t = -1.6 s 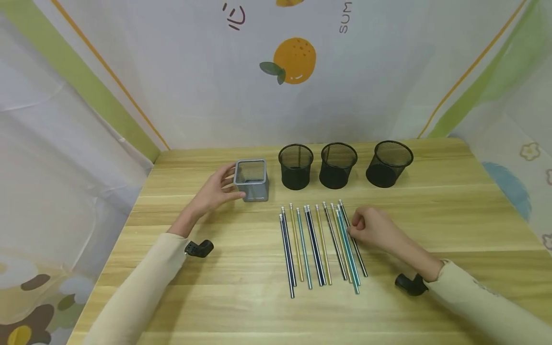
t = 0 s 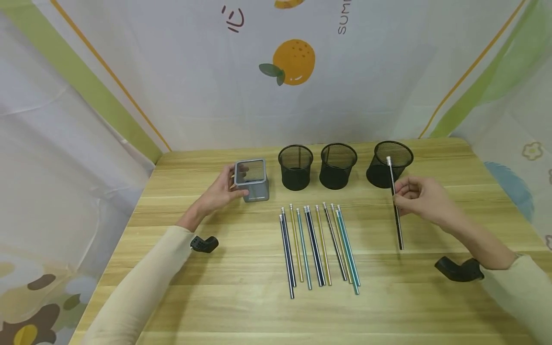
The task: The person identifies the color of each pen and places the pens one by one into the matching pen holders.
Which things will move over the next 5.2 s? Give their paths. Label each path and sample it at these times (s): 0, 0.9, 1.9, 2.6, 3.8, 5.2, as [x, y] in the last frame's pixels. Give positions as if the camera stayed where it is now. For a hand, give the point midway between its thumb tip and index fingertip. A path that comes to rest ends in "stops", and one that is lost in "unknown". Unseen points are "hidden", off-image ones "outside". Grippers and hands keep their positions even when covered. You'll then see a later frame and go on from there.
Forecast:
black pencil: [395, 203] [419, 164] [441, 134] [438, 136] [412, 152] [412, 159]
right hand: [391, 196] [416, 166] [435, 140] [432, 138] [411, 154] [416, 178]

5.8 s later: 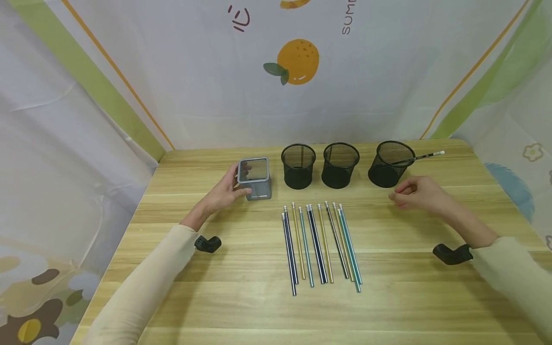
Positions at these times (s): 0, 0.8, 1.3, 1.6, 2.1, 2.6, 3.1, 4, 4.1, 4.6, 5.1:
teal pencil: [351, 243] [351, 243] [351, 243] [351, 243] [351, 243] [358, 243] [360, 242] [375, 238] [377, 236] [380, 228] [382, 214]
right hand: [389, 195] [361, 219] [353, 226] [348, 229] [346, 229] [349, 230] [354, 229] [362, 225] [363, 223] [374, 214] [378, 204]

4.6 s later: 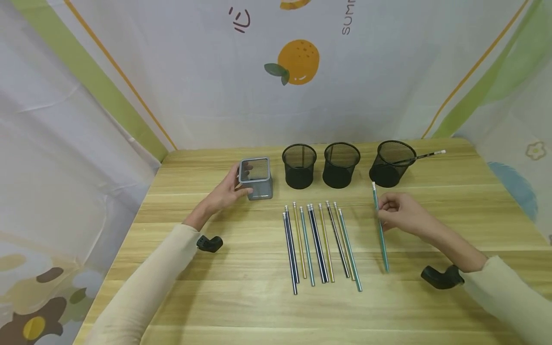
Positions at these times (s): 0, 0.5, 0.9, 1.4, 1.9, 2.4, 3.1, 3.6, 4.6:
teal pencil: [380, 227] [383, 214] [383, 197] [382, 179] [386, 163] [392, 149] [385, 133] [374, 142] [357, 159]
right hand: [374, 213] [379, 203] [382, 189] [382, 173] [387, 159] [393, 145] [387, 129] [375, 137] [359, 155]

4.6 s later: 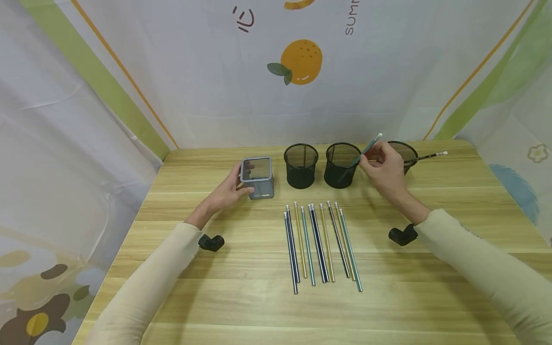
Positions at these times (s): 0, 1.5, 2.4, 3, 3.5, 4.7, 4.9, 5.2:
teal pencil: [351, 250] [351, 250] [351, 250] [355, 250] [363, 247] [372, 229] [370, 229] [368, 222]
right hand: [361, 155] [351, 207] [348, 231] [348, 231] [352, 230] [362, 212] [363, 211] [364, 204]

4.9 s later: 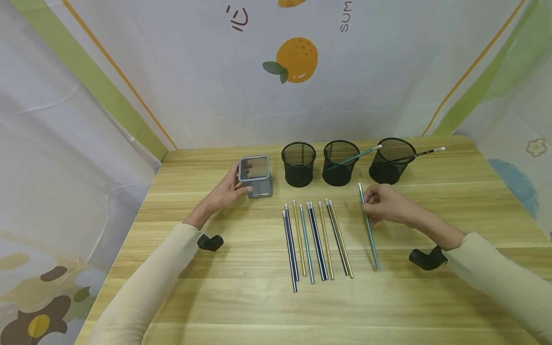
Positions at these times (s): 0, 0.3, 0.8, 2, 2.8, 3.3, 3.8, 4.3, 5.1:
teal pencil: [368, 226] [366, 220] [363, 205] [367, 178] [368, 151] [372, 135] [361, 146] [349, 158] [347, 161]
right hand: [361, 208] [361, 201] [361, 189] [370, 166] [370, 142] [375, 126] [367, 137] [352, 152] [348, 163]

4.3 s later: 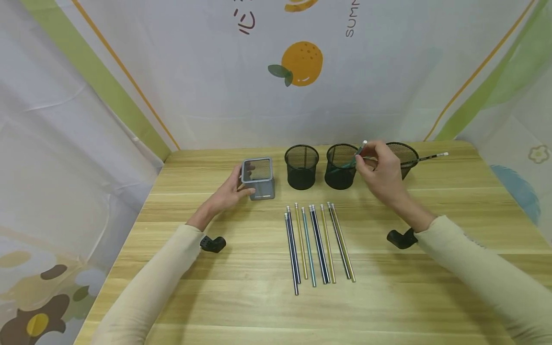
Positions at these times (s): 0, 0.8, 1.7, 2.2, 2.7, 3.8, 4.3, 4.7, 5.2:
yellow pencil: [343, 242] [343, 242] [343, 242] [343, 242] [343, 242] [344, 242] [351, 242] [357, 241] [367, 236]
right hand: [356, 155] [351, 167] [352, 186] [345, 210] [341, 219] [339, 223] [344, 227] [348, 224] [351, 218]

